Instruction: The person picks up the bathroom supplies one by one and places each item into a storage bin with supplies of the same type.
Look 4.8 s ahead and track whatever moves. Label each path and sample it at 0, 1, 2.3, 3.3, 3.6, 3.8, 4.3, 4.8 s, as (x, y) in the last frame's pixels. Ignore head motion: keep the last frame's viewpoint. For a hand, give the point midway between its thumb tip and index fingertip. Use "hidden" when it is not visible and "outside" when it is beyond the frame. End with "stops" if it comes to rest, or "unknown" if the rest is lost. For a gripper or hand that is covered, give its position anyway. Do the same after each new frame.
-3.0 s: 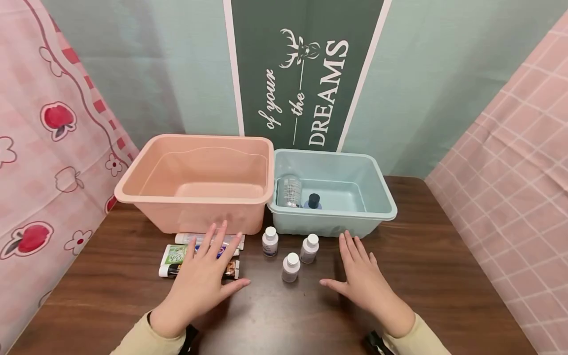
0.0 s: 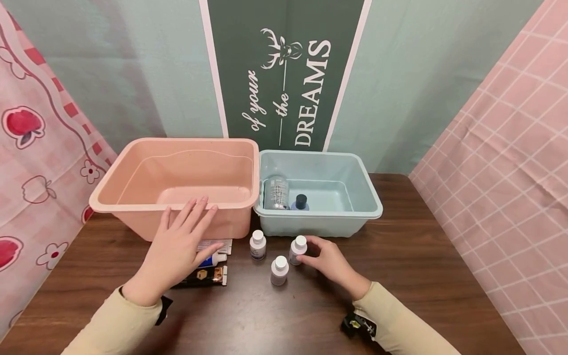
small white pill bottle: (297, 249) (308, 250) (326, 246) (340, 246) (342, 246) (344, 245) (347, 240) (350, 239)
right hand: (303, 252) (315, 252) (332, 248) (348, 248) (350, 248) (353, 247) (356, 242) (359, 241)

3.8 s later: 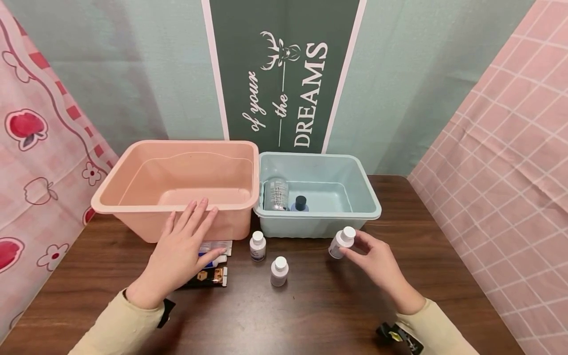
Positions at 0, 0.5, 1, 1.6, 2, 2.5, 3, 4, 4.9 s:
small white pill bottle: (342, 243) (344, 238) (347, 236) (348, 232) (349, 230) (351, 224) (354, 220) (359, 209) (357, 195)
right hand: (350, 244) (353, 240) (356, 239) (357, 234) (357, 232) (361, 227) (364, 223) (368, 210) (364, 196)

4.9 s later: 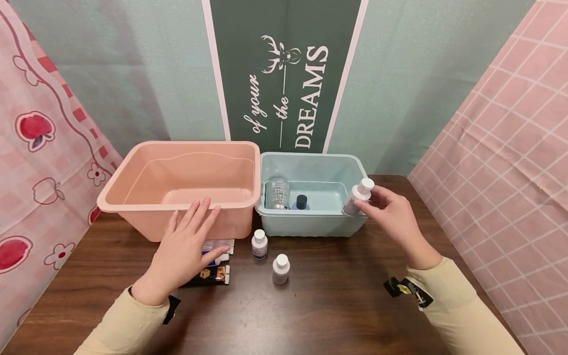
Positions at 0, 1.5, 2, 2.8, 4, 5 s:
small white pill bottle: (358, 197) (352, 186) (350, 185) (345, 178) (344, 170) (344, 166)
right hand: (365, 198) (362, 185) (358, 183) (353, 176) (351, 170) (353, 166)

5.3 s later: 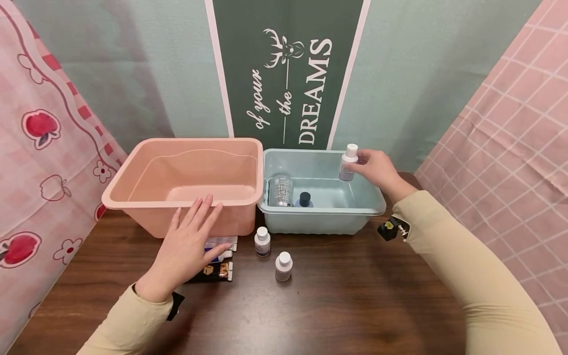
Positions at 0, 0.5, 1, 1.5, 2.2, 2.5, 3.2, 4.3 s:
small white pill bottle: (349, 163) (348, 161) (347, 158) (349, 157) (349, 155) (349, 153) (347, 152) (348, 146)
right hand: (357, 161) (355, 159) (355, 157) (357, 155) (357, 153) (357, 151) (355, 150) (355, 145)

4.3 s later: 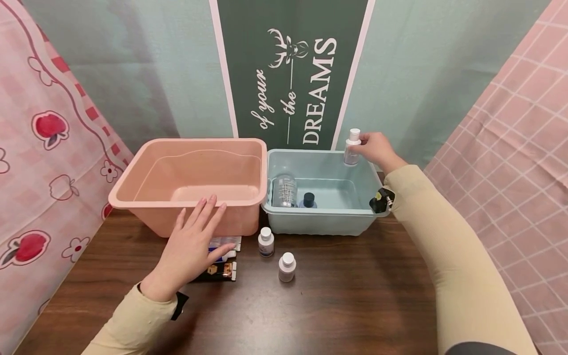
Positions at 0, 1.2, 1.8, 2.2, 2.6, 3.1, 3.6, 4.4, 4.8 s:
small white pill bottle: (352, 147) (335, 204) stops
right hand: (360, 145) (359, 140) (360, 141) (363, 143) (363, 148) (362, 153) (363, 159) (366, 166) (364, 170)

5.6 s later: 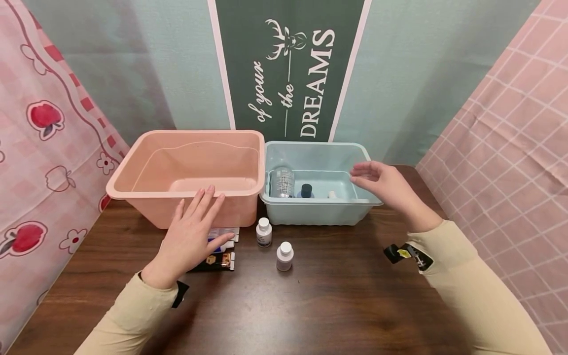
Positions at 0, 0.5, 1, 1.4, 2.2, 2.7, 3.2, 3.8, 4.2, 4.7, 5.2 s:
right hand: (359, 174) (358, 182) (359, 189) (356, 193) (347, 209) (342, 217) (337, 225) (332, 232) (327, 237) (319, 240) (310, 242)

